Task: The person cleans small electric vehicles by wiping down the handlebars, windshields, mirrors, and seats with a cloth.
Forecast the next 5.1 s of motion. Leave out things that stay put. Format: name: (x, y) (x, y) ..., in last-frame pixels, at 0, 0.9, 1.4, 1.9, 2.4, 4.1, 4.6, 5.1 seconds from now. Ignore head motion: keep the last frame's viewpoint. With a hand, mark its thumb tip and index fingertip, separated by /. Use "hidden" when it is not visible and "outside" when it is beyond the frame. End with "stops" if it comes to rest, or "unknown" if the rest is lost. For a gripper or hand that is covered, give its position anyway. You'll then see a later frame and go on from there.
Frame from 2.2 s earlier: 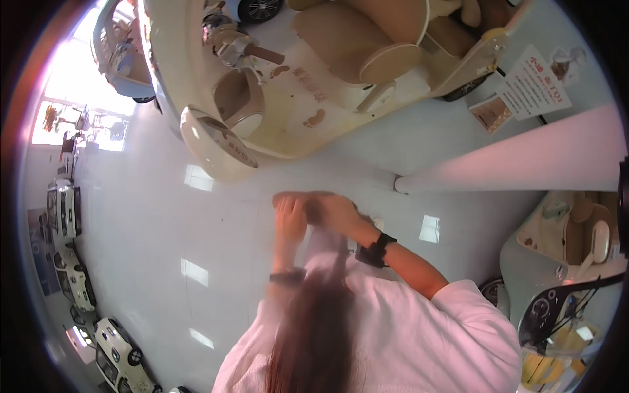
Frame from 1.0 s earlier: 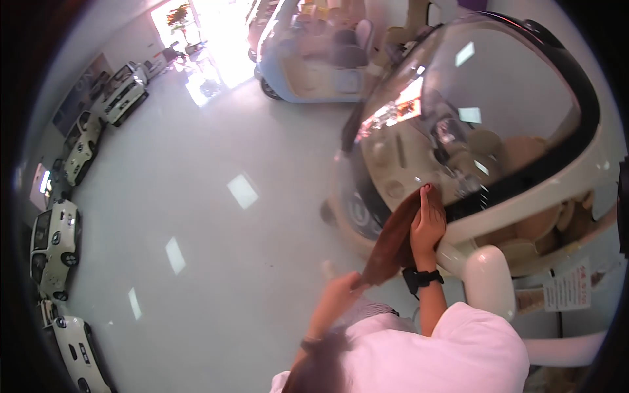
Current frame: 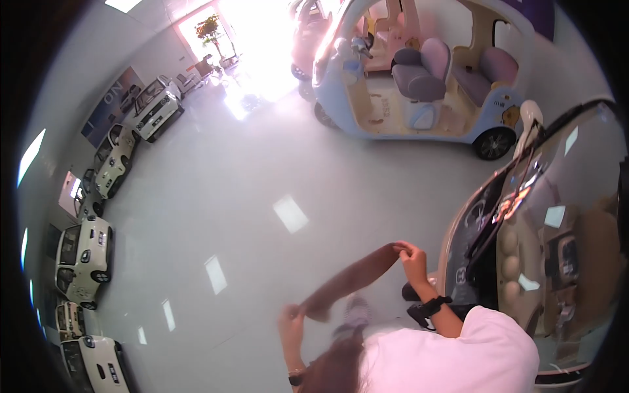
brown cleaning cloth: (351, 279) (302, 117) (283, 95) (305, 57) (296, 52) (344, 9) (338, 20) (333, 30)
left hand: (302, 308)/(297, 309) (271, 124)/(270, 129) (260, 115)/(259, 117) (280, 68)/(281, 69) (275, 60)/(275, 62) (337, 9)/(334, 14) unknown
right hand: (402, 252)/(397, 244) (335, 101)/(336, 100) (306, 78)/(307, 77) (321, 54)/(325, 50) (313, 45)/(313, 38) outside unknown

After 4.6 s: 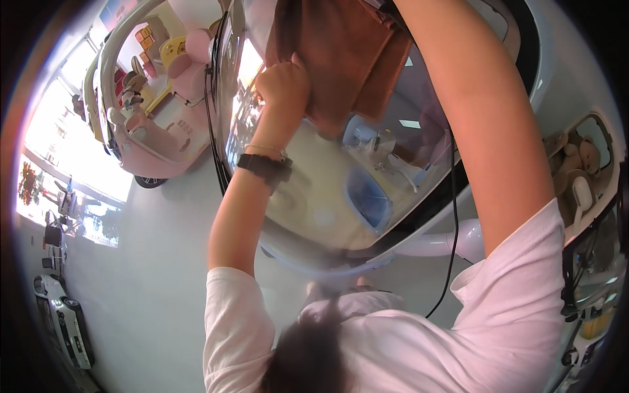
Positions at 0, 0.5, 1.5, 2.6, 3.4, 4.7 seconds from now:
brown cleaning cloth: (337, 73) (301, 115) (298, 255) (300, 266) (433, 242) (524, 277)

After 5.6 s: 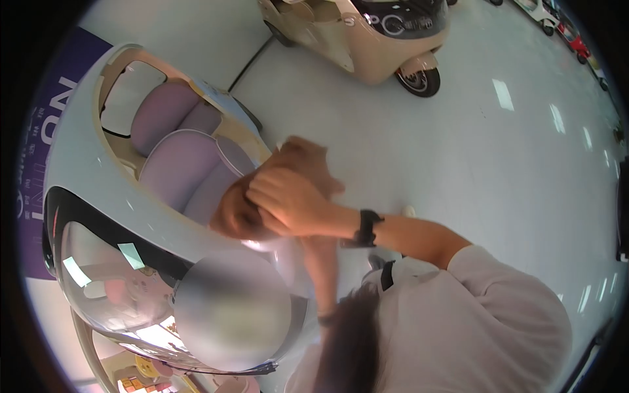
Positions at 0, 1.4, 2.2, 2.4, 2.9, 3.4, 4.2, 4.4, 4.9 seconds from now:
brown cleaning cloth: (285, 177) (415, 40) (477, 24) (487, 33) (495, 9) (490, 0) outside outside outside
left hand: (328, 233)/(314, 224) (417, 49)/(412, 49) (471, 20)/(470, 19) (473, 29)/(468, 31) (493, 6)/(493, 9) outside/(491, 0) outside outside outside
right hand: (262, 214)/(255, 198) (428, 30)/(428, 33) (487, 24)/(485, 28) (497, 28)/(497, 29) (495, 6)/(494, 8) outside/(490, 2) outside outside outside

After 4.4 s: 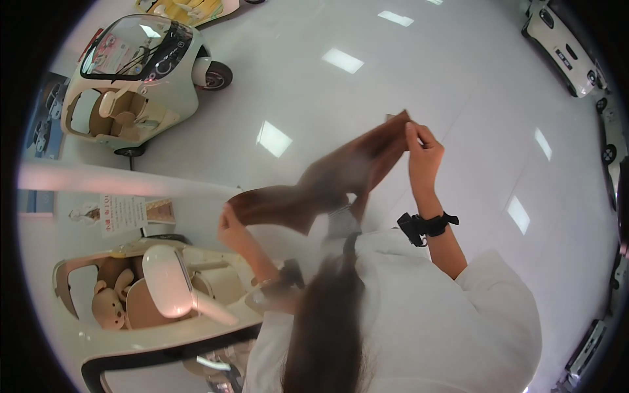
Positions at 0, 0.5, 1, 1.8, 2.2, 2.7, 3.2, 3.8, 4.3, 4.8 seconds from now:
brown cleaning cloth: (324, 184) (269, 86) (214, 58) (183, 25) outside outside outside outside outside outside
left hand: (224, 205)/(233, 204) (179, 126)/(180, 133) (151, 115)/(155, 118) (148, 53)/(152, 56) (186, 5)/(189, 8) outside outside outside outside outside
right hand: (408, 126)/(405, 125) (374, 40)/(376, 46) (276, 10)/(273, 13) outside outside outside outside outside outside outside

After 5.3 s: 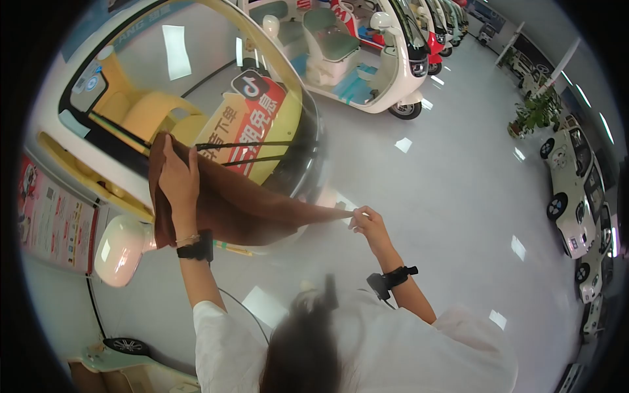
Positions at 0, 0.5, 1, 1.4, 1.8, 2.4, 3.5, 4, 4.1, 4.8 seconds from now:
brown cleaning cloth: (241, 206) (255, 192) (312, 161) (356, 140) (372, 125) (352, 94) (302, 26) (277, 47) (276, 58) (320, 111)
left hand: (192, 147)/(168, 134) (199, 142)/(178, 131) (231, 113)/(206, 110) (289, 111)/(268, 106) (305, 106)/(287, 100) (296, 102)/(282, 100) (314, 58)/(297, 56) (317, 85)/(308, 89) (322, 93)/(313, 97) (362, 139)/(363, 149)
right hand: (355, 211)/(354, 217) (356, 206)/(352, 212) (376, 160)/(376, 166) (412, 143)/(411, 148) (417, 125)/(417, 129) (381, 79)/(381, 83) (283, 1)/outside (235, 33)/(219, 25) (236, 50)/(218, 42) (298, 98)/(286, 91)

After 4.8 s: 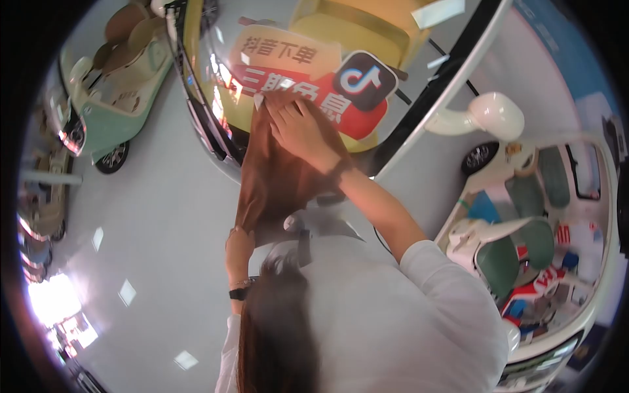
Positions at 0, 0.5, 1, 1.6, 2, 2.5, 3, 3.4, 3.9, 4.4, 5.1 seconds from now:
brown cleaning cloth: (280, 172) (303, 211) (363, 263) (450, 359) (469, 379) (483, 374) outside outside outside outside outside
left hand: (252, 233)/(239, 229) (263, 210)/(268, 188) (329, 204)/(339, 179) (479, 342)/(494, 353) (508, 351)/(520, 347) (509, 369)/(514, 364) outside/(496, 392) outside outside outside outside
right hand: (273, 126)/(271, 102) (365, 209)/(373, 193) (392, 313)/(395, 301) (397, 377)/(411, 378) outside (453, 381)/(461, 386) outside outside outside outside outside

